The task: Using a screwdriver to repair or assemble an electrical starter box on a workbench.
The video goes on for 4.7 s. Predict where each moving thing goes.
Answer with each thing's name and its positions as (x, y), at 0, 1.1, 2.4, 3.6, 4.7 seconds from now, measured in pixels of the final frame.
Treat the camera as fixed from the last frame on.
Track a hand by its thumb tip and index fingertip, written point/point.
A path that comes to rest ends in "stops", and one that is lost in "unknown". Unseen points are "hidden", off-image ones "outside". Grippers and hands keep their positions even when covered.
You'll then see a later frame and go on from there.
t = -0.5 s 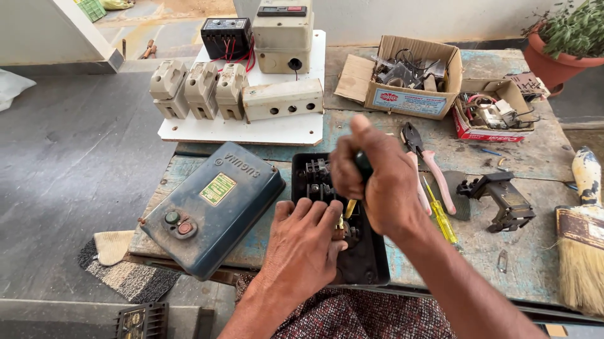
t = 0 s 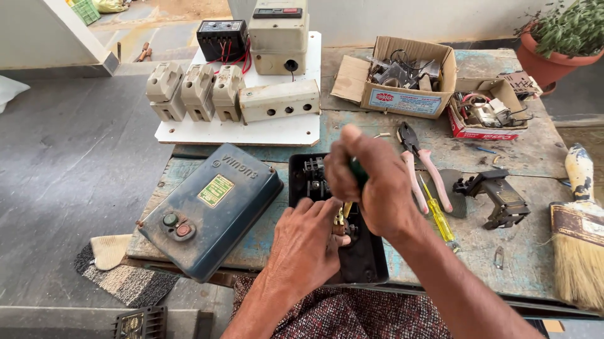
green-handled screwdriver with yellow shaft: (356, 179) (358, 180) (357, 182) (426, 205) (410, 205)
left hand: (329, 240)/(337, 204) (342, 239)/(340, 208) (345, 241)/(347, 203) (353, 236)/(346, 208) (353, 238)/(346, 205)
right hand: (358, 131)/(359, 183) (369, 127)/(352, 180) (371, 140)/(347, 187) (499, 137)/(441, 202) (481, 148)/(427, 182)

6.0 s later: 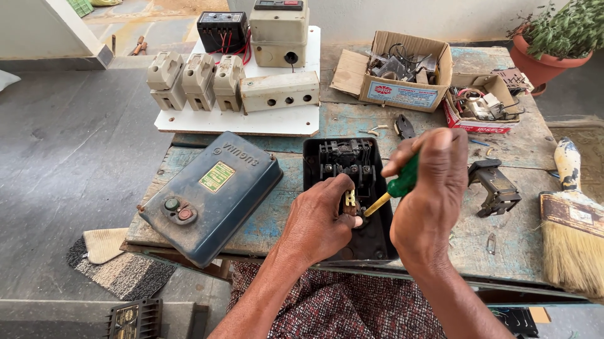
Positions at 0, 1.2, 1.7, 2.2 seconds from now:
right hand: (443, 142)/(417, 152) (413, 141)/(395, 179) (420, 117)/(405, 182) (431, 133)/(399, 190)

